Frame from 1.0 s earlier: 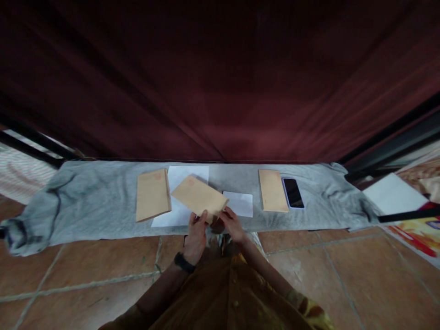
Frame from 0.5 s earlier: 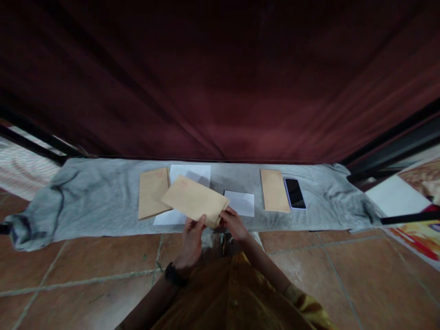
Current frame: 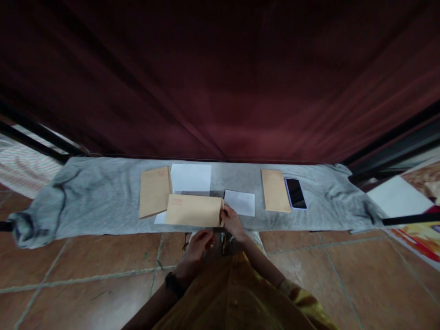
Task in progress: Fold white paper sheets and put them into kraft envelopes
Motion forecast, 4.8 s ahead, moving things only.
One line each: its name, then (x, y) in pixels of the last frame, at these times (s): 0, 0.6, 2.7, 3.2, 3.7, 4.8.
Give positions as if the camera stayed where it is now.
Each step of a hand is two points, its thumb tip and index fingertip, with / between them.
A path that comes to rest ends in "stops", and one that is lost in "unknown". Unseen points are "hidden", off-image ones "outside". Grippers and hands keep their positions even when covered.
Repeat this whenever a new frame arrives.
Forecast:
kraft envelope: (195, 211) (197, 213) (203, 218) (205, 220) (199, 217) (200, 215)
left hand: (213, 232)/(211, 235) (210, 230)/(212, 201) (213, 234)/(223, 209) (214, 234)/(228, 213) (210, 227)/(219, 204) (210, 225)/(213, 199)

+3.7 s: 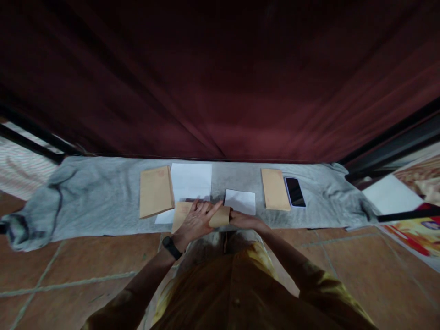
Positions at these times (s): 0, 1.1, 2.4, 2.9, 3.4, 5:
kraft envelope: (201, 216) (202, 214) (201, 215) (203, 214) (207, 214) (236, 185)
folded white paper: (241, 202) (239, 201) (242, 214) (232, 212) (232, 212) hidden
left hand: (212, 226)/(221, 203) (212, 225)/(215, 198) (212, 226)/(215, 199) (214, 225)/(217, 199) (217, 226)/(221, 199) (241, 213)/(234, 203)
right hand: (221, 218)/(221, 213) (247, 205)/(255, 201) (257, 216)/(252, 215) (243, 213)/(241, 213) (237, 214)/(235, 213) (245, 206)/(248, 210)

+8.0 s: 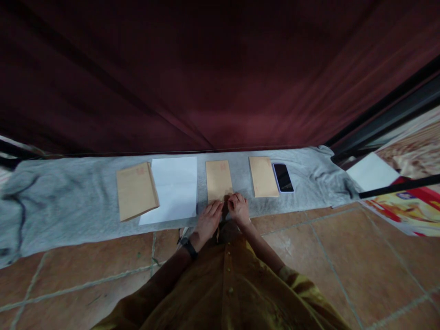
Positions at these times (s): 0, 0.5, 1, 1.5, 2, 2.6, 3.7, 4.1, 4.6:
kraft envelope: (219, 182) (219, 182) (220, 182) (219, 182) (219, 182) (219, 183) (216, 182) (228, 179) (226, 186)
left hand: (219, 214)/(224, 205) (219, 217)/(223, 205) (218, 218)/(220, 204) (218, 220)/(214, 205) (223, 219)/(222, 205) (214, 221)/(217, 205) (220, 200)/(214, 187) (226, 203)/(224, 200) (227, 204)/(223, 207)
right hand: (229, 202)/(228, 202) (227, 205)/(223, 198) (220, 216)/(220, 203) (229, 214)/(228, 203) (230, 214)/(228, 203) (218, 215)/(218, 203) (229, 209)/(225, 200) (236, 202)/(233, 203) (232, 205)/(234, 207)

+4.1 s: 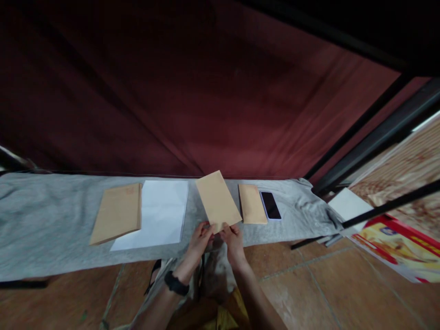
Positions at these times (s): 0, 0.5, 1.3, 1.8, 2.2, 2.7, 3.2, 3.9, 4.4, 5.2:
kraft envelope: (218, 200) (216, 209) stops
left hand: (214, 225)/(212, 224) (215, 228)/(211, 232) (204, 229)/(201, 226) (215, 246)/(215, 233) (216, 248)/(213, 234) (214, 249)/(211, 235) (211, 251)/(214, 234) (209, 251)/(215, 234) (206, 251)/(215, 235) (203, 254)/(208, 235)
right hand: (225, 223)/(222, 226) (220, 228)/(222, 232) (215, 244)/(213, 231) (218, 246)/(214, 232) (222, 244)/(220, 231) (226, 243)/(224, 231) (217, 245)/(215, 232) (226, 243)/(224, 231) (216, 245)/(214, 233) (225, 243)/(224, 230)

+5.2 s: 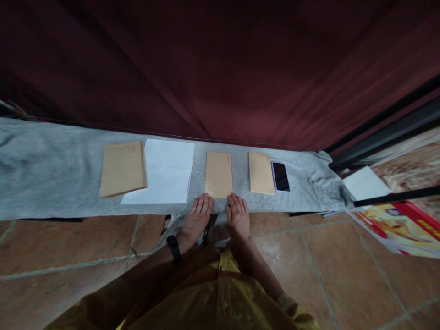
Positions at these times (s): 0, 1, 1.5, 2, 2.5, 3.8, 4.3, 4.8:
kraft envelope: (219, 174) (219, 175) (219, 174) (219, 174) (219, 174) (219, 174) (217, 173) (228, 176)
left hand: (207, 215)/(212, 199) (224, 216)/(227, 200) (221, 214)/(224, 199) (216, 214)/(223, 199) (218, 214)/(220, 198) (209, 196)/(208, 190) (211, 192)/(206, 191) (223, 198)/(217, 196)
right hand: (229, 208)/(228, 196) (228, 208)/(228, 197) (227, 208)/(226, 197) (225, 209)/(223, 197) (225, 209)/(223, 197) (230, 206)/(228, 195) (233, 202)/(231, 194) (239, 194)/(237, 194)

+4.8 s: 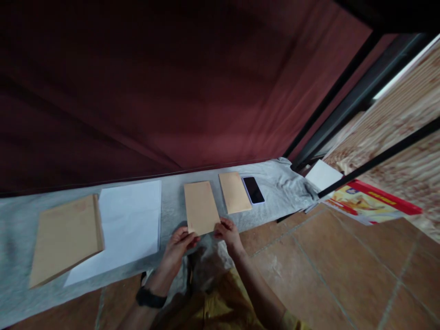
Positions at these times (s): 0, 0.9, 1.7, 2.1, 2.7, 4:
kraft envelope: (201, 207) (236, 191) stops
left hand: (199, 234)/(194, 232) (234, 209)/(229, 208) (232, 209)/(228, 202) (231, 211)/(227, 200) (229, 214)/(230, 206) (229, 215)/(231, 208)
right hand: (216, 223)/(216, 222) (252, 206)/(253, 206) stops

